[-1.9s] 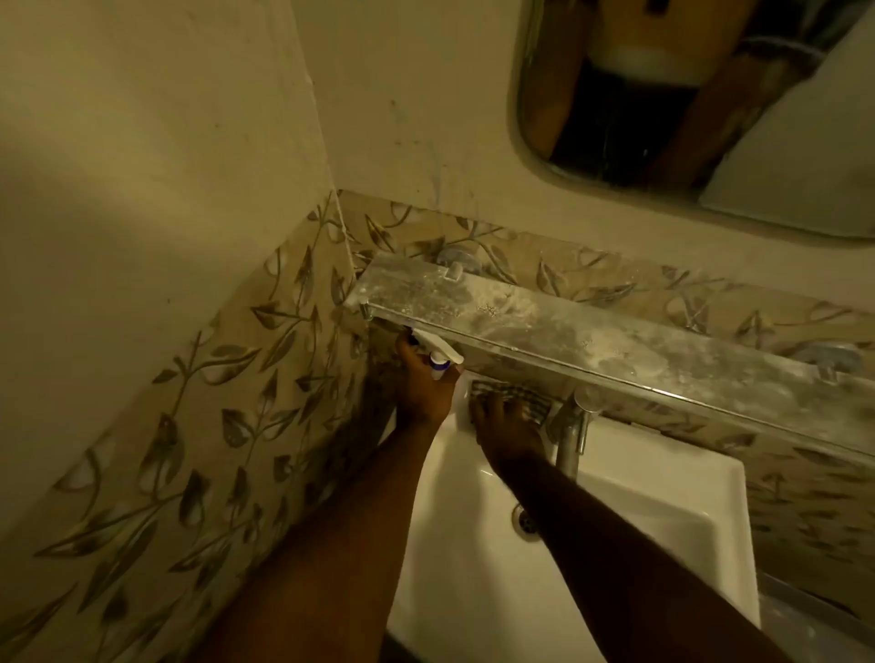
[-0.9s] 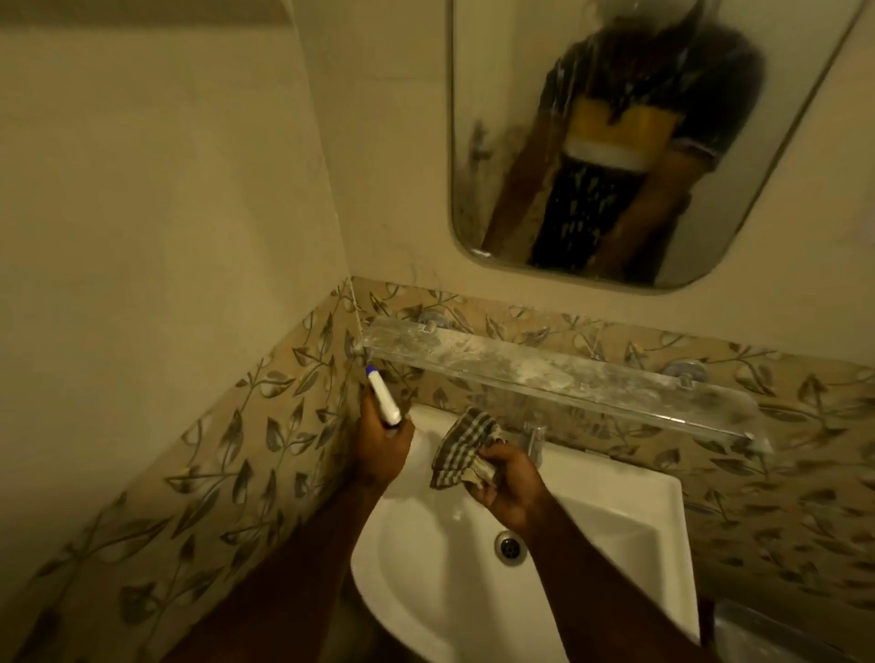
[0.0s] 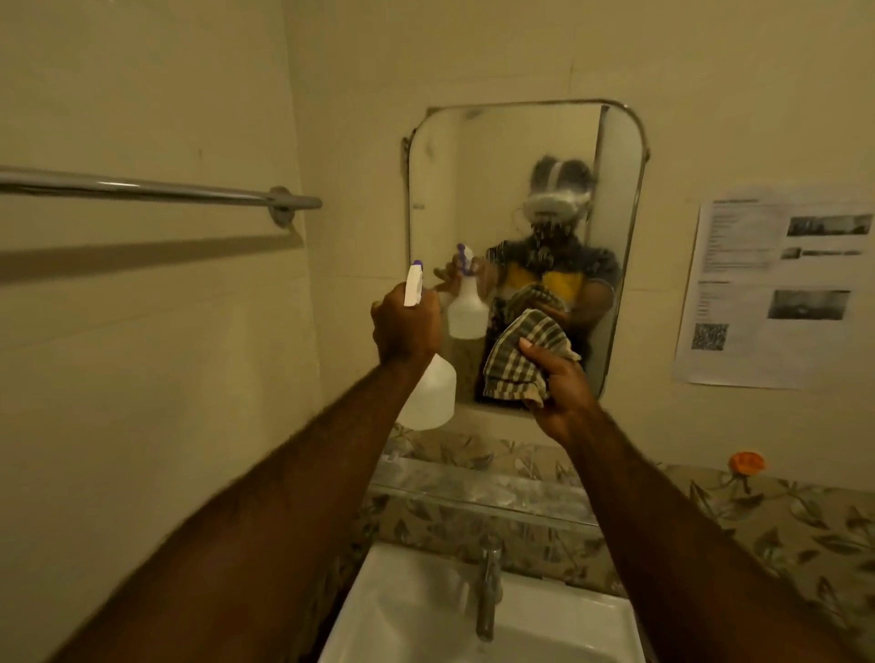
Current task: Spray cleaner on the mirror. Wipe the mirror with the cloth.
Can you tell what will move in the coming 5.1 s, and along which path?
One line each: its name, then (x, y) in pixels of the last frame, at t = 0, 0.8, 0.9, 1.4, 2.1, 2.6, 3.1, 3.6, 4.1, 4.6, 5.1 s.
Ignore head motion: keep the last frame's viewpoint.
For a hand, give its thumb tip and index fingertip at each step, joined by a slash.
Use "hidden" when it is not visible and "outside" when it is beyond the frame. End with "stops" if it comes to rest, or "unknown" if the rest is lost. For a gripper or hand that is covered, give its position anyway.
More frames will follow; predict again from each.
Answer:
white spray bottle with blue nozzle: (428, 364) (479, 392) (486, 397) (517, 456) (479, 431) (374, 280) (361, 272) (373, 294) (366, 337) (370, 397) (378, 423)
checkered cloth: (526, 358) (568, 355) (575, 358) (600, 386) (552, 367) (470, 145) (430, 124) (409, 179) (408, 272) (417, 361) (437, 388)
left hand: (429, 286)/(422, 294) (488, 302)/(481, 314) (498, 310)/(486, 320) (526, 370)/(520, 385) (483, 364)/(485, 376) (376, 204)/(382, 214) (366, 202)/(370, 210) (375, 224)/(379, 233) (371, 274)/(377, 288) (378, 336)/(382, 350) (390, 361)/(392, 374)
right hand: (516, 348)/(512, 340) (558, 342)/(559, 334) (566, 347)/(566, 337) (588, 377)/(591, 370) (543, 366)/(542, 356) (464, 153)/(476, 134) (426, 143)/(434, 110) (402, 190)/(409, 164) (398, 272)/(410, 255) (404, 375)/(408, 355) (421, 425)/(422, 404)

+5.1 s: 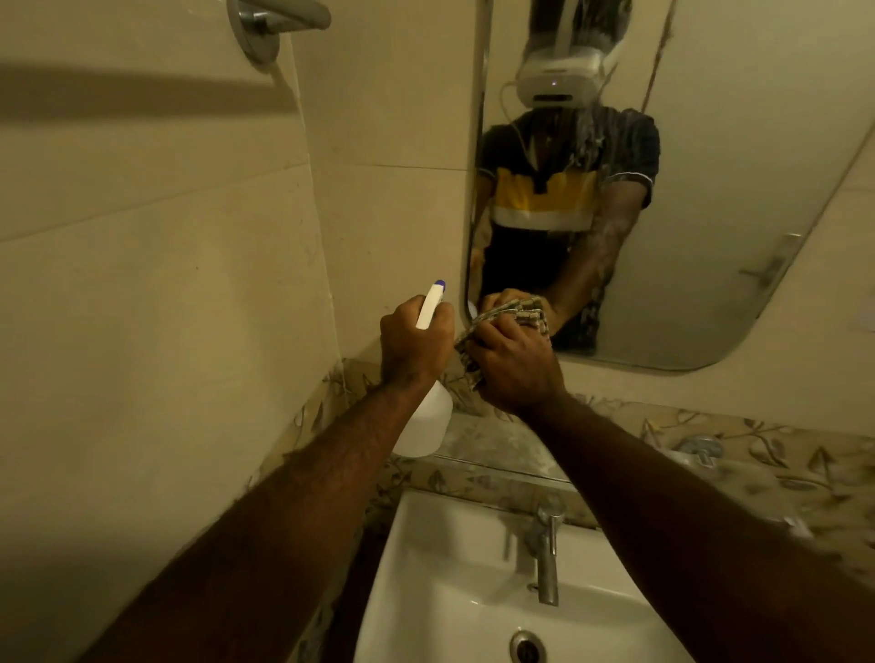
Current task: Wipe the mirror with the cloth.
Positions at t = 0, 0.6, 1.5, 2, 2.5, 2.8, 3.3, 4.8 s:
white spray bottle with blue nozzle: (429, 387) (472, 403) (581, 425) (616, 421) (587, 410) (562, 403) (518, 409) (481, 282)
checkered cloth: (498, 331) (585, 338) (695, 345) (687, 363) (720, 319) (663, 256) (569, 304) outside
left hand: (442, 299)/(446, 318) (493, 308)/(497, 323) (611, 326)/(619, 350) (648, 316)/(653, 324) (619, 304)/(621, 313) (584, 298)/(596, 318) (542, 308)/(543, 322) (493, 159)/(496, 174)
right hand: (478, 380)/(477, 351) (555, 395)/(550, 373) (677, 377)/(678, 349) (723, 374)/(698, 361) (752, 315)/(756, 317) (660, 259)/(671, 247) (558, 327)/(575, 290) outside

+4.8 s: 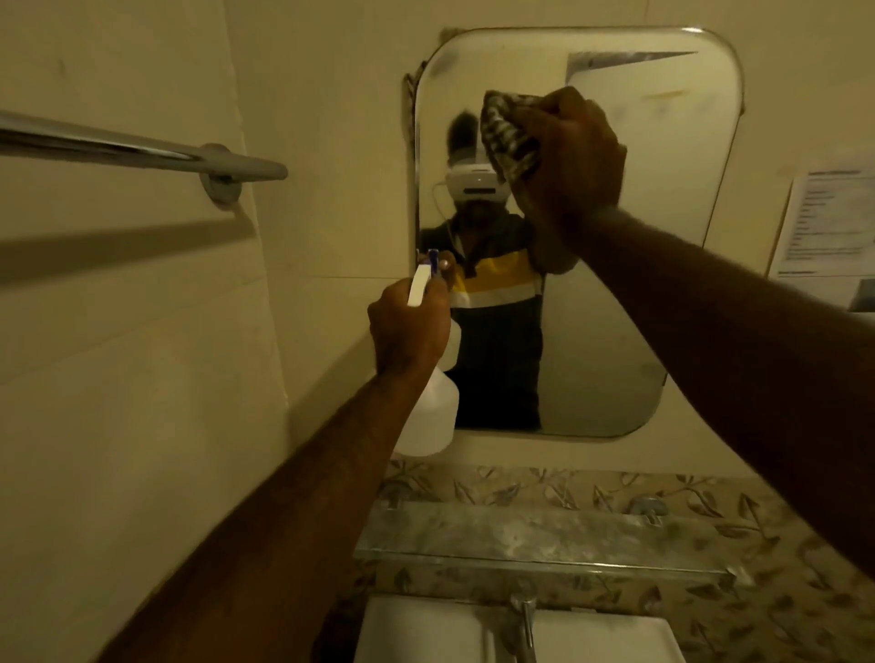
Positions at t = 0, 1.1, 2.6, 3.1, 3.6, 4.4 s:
white spray bottle with blue nozzle: (431, 376) (443, 267) (507, 273) (565, 261) (481, 250) (369, 311)
checkered cloth: (513, 134) (505, 96) (557, 229) (685, 80) (614, 53) (420, 174)
left hand: (432, 274)/(435, 284) (454, 134)/(446, 156) (535, 152)/(524, 171) (609, 135)/(584, 151) (499, 130)/(493, 149) (376, 196)/(384, 221)
right hand: (508, 150)/(525, 107) (503, 118)/(512, 65) (559, 259)/(549, 210) (656, 137)/(681, 49) (587, 110)/(635, 26) (425, 215)/(403, 155)

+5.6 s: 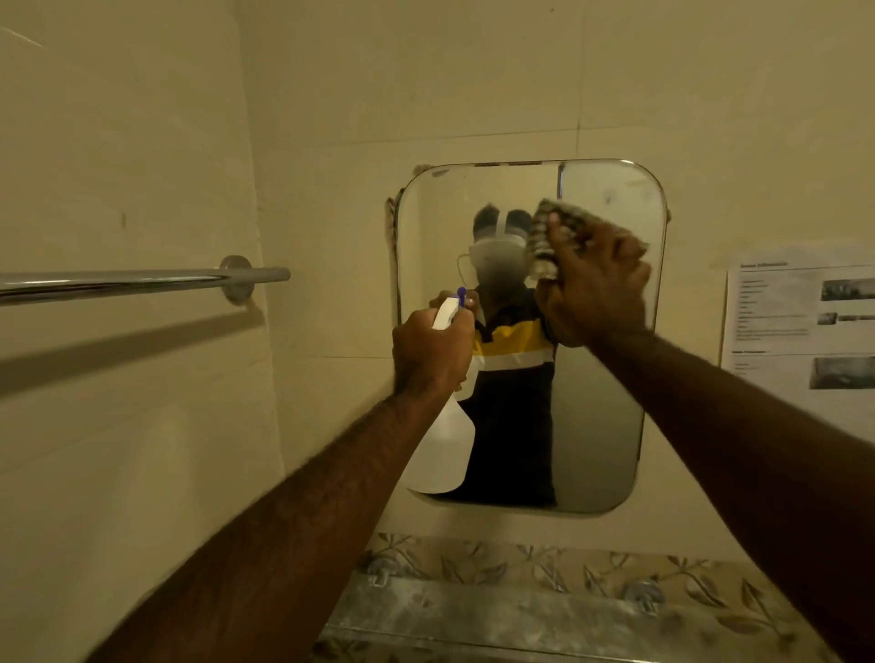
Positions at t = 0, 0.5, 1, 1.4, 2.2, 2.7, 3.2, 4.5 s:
white spray bottle with blue nozzle: (447, 407) (377, 443) (380, 520) (458, 563) (533, 506) (529, 436) (461, 555) outside
checkered cloth: (567, 236) (422, 317) (433, 428) (518, 475) (612, 350) (576, 269) (502, 432) (536, 643)
left hand: (463, 303)/(451, 309) (387, 341)/(391, 360) (390, 420)/(394, 438) (466, 458)/(471, 478) (547, 395)/(543, 412) (551, 325)/(535, 332) (473, 446)/(474, 460) (446, 621)/(456, 647)
right hand: (540, 282)/(560, 219) (408, 370)/(398, 308) (424, 480)/(402, 440) (512, 539)/(495, 511) (615, 390)/(609, 349) (568, 294)/(576, 244) (493, 467)/(486, 428) (552, 619)/(520, 606)

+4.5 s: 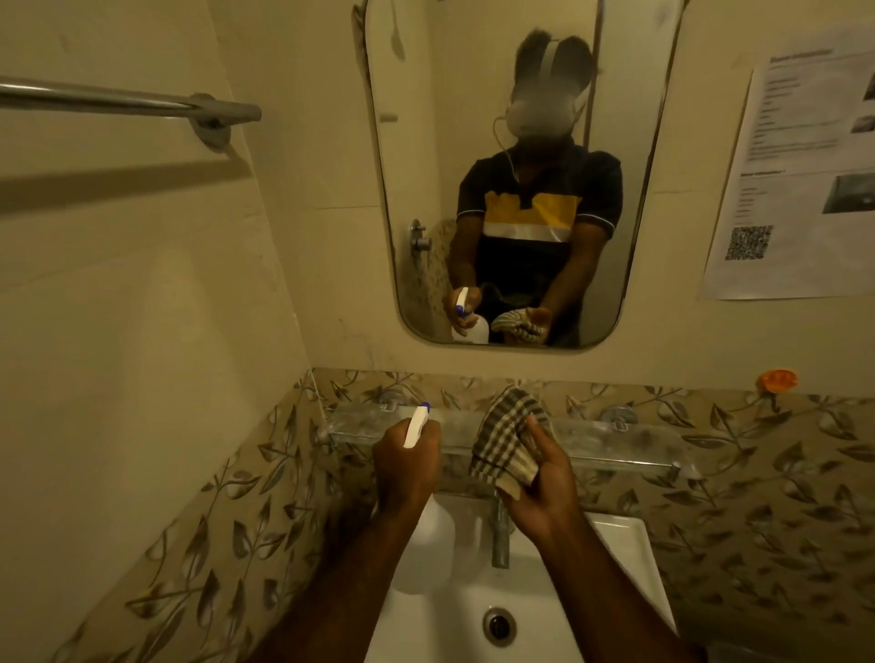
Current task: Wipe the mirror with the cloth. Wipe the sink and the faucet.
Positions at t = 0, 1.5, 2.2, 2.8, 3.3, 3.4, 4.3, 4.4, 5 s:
white spray bottle with blue nozzle: (424, 510) (363, 598) (352, 560) (318, 566) (328, 584) (326, 588) (297, 632) (298, 638) outside
checkered cloth: (507, 440) (444, 546) (453, 501) (378, 501) (419, 501) (423, 500) (358, 540) (357, 546) (343, 629)
left hand: (431, 423)/(437, 438) (384, 521)/(386, 531) (374, 499)/(375, 508) (347, 496)/(346, 507) (354, 513)/(354, 509) (351, 515)/(351, 511) (328, 549)/(325, 559) (329, 554)/(324, 560) (312, 619)/(304, 631)
right hand: (521, 423)/(497, 416) (438, 531)/(437, 532) (456, 506)/(464, 508) (379, 508)/(393, 505) (420, 515)/(431, 507) (426, 515)/(438, 509) (359, 542)/(370, 528) (356, 554)/(366, 540) (324, 659)/(336, 631)

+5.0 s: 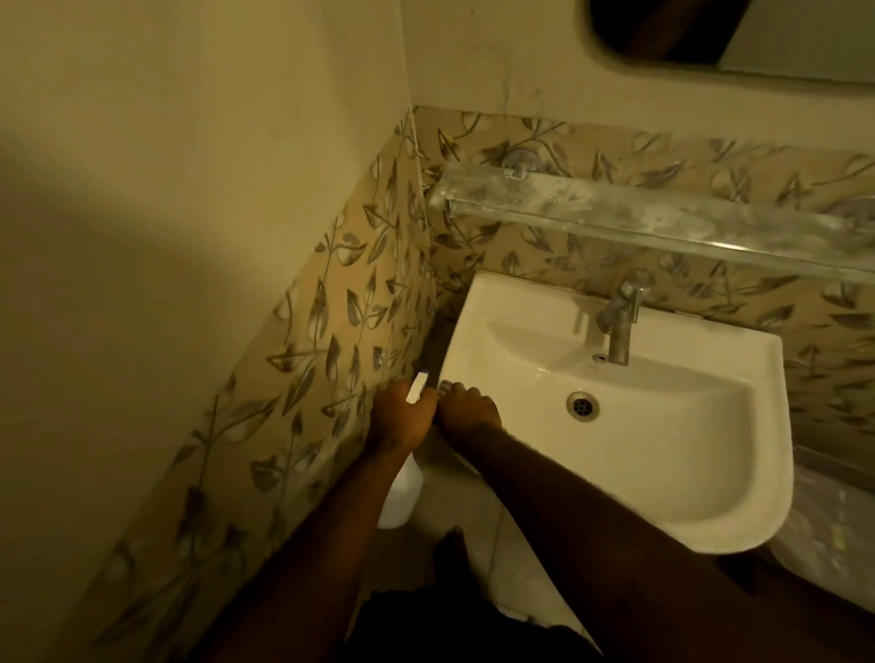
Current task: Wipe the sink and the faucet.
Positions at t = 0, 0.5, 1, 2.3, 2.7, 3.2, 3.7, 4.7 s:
white spray bottle with blue nozzle: (407, 457) (442, 538) (504, 577) (650, 519) (643, 474) (658, 418) (639, 406) (565, 389)
checkered cloth: (450, 394) (497, 458) (572, 501) (742, 516) (750, 477) (753, 372) (721, 343) (657, 335)
left hand: (430, 385)/(419, 392) (474, 460)/(467, 459) (542, 501)/(534, 511) (730, 482)/(708, 487) (719, 437)/(700, 446) (706, 372)/(689, 375) (673, 367)/(663, 368) (587, 369)/(581, 379)
right hand: (435, 413)/(442, 394) (478, 480)/(492, 460) (539, 513)/(549, 497) (709, 524)/(724, 492) (729, 489)/(737, 459) (746, 389)/(747, 353) (696, 350)/(698, 332) (661, 343)/(654, 324)

